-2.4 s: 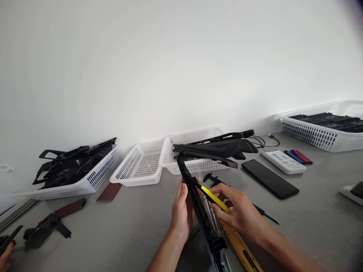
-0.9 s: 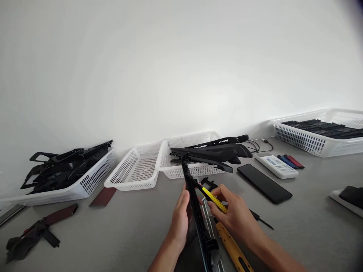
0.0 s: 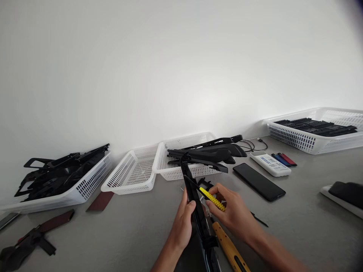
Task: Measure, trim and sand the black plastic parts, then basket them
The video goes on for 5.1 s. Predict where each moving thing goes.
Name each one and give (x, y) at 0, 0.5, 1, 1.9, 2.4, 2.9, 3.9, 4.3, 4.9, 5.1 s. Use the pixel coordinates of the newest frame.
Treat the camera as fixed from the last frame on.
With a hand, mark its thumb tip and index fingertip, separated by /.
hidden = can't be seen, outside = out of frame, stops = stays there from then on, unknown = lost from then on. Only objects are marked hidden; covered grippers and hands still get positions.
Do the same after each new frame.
long black plastic part: (197, 210) (194, 208) (193, 207) (189, 205) (190, 203) (188, 202) (190, 201) (191, 199) (190, 198) (189, 196)
left hand: (193, 198)/(190, 185) (197, 202)/(195, 186) (195, 202)/(190, 185) (190, 199)/(191, 187) (191, 198)/(195, 211) (191, 196)/(195, 206) (195, 204)/(197, 196) (197, 205)/(200, 195) (195, 205)/(197, 197) (194, 205)/(196, 195)
right hand: (206, 200)/(210, 203) (210, 196)/(213, 198) (210, 199)/(212, 201) (212, 204)/(212, 205) (208, 201)/(212, 203) (206, 204)/(212, 207) (207, 198)/(210, 201) (210, 195)/(215, 201) (212, 201)/(215, 205) (212, 206)/(214, 209)

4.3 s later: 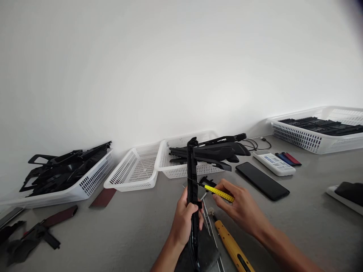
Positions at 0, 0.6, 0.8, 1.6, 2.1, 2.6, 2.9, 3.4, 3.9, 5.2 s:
long black plastic part: (193, 196) (192, 195) (192, 194) (192, 193) (192, 193) (192, 193) (192, 193) (194, 194) (193, 194) (192, 182)
yellow and black utility knife: (217, 193) (217, 197) (217, 200) (219, 199) (219, 194) (223, 188) (223, 186) (221, 186) (218, 191) (215, 199)
left hand: (200, 203)/(203, 193) (198, 202)/(200, 195) (197, 203)/(199, 193) (196, 204)/(197, 197) (195, 202)/(196, 197) (196, 203)/(198, 194) (196, 203)/(197, 195) (200, 206)/(201, 192) (199, 203)/(200, 194) (201, 199)/(188, 180)
right hand: (213, 193)/(218, 199) (215, 199)/(218, 203) (215, 204)/(217, 207) (217, 201)/(222, 206) (217, 196)/(221, 201) (219, 189)/(224, 196) (218, 187)/(224, 194) (217, 185)/(221, 190) (214, 192)/(218, 198) (208, 197)/(219, 207)

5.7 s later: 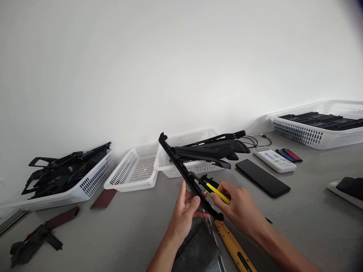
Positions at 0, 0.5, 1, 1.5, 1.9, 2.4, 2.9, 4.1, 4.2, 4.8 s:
long black plastic part: (188, 178) (185, 176) (187, 177) (183, 175) (189, 171) (193, 167) stops
yellow and black utility knife: (216, 193) (215, 197) (217, 192) (214, 191) (218, 186) (221, 179) (223, 179) (221, 188) stops
left hand: (199, 195)/(182, 178) (195, 192)/(179, 177) (197, 193)/(181, 175) (182, 185)/(182, 174) (182, 184)/(194, 186) (200, 193)/(204, 199) (199, 194)/(202, 200) (199, 195)/(204, 199) (201, 196)/(204, 198) (209, 203)/(203, 198)
right hand: (211, 193)/(222, 202) (209, 196)/(220, 206) (212, 191)/(222, 196) (210, 193)/(218, 198) (213, 186)/(218, 189) (222, 179)/(218, 174) (220, 179)/(221, 176) (219, 191)/(220, 189) (220, 191)/(222, 190) (220, 190)/(225, 192)

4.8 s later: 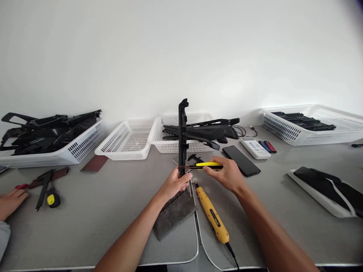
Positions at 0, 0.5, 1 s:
left hand: (194, 173)/(189, 171) (185, 165)/(187, 173) (189, 168)/(185, 177)

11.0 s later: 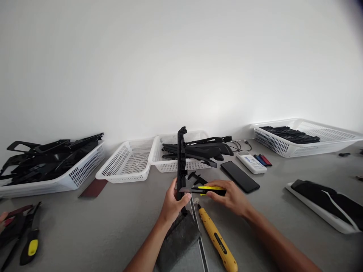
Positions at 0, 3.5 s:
yellow and black utility knife: (208, 190) (210, 200)
left hand: (192, 192)/(185, 178) (185, 186)/(184, 178)

